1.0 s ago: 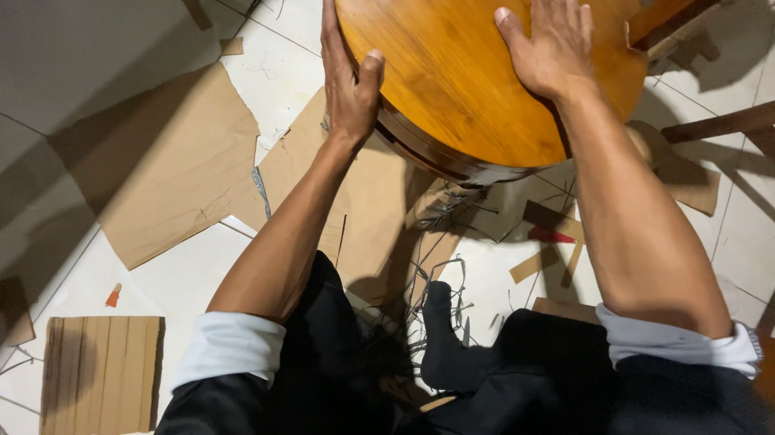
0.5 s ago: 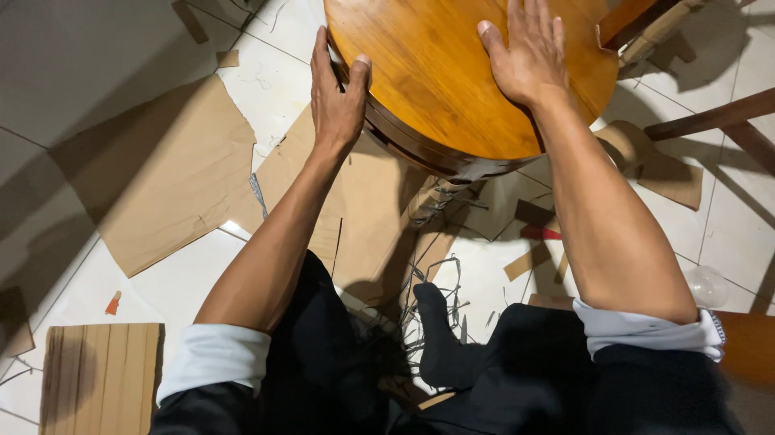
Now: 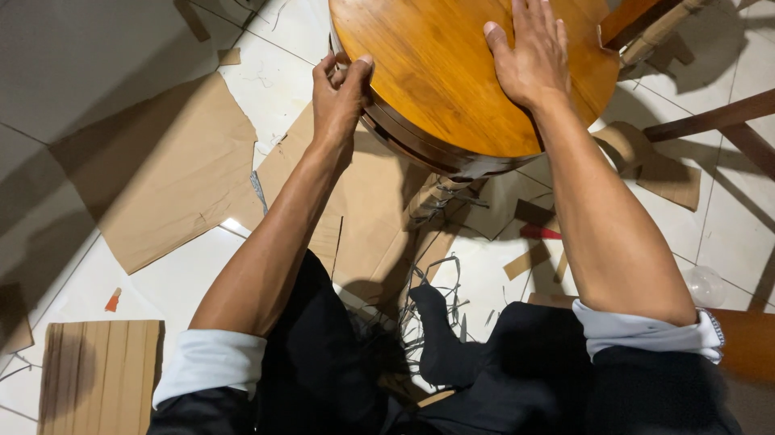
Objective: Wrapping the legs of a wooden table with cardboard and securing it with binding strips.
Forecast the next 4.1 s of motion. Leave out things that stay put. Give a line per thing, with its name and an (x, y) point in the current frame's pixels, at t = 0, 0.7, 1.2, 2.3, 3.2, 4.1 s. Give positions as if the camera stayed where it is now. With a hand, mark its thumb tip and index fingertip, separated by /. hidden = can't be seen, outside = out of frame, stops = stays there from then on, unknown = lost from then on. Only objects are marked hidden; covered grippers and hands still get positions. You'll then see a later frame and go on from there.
left hand: (365, 57)/(334, 54) (349, 78)/(329, 62) stops

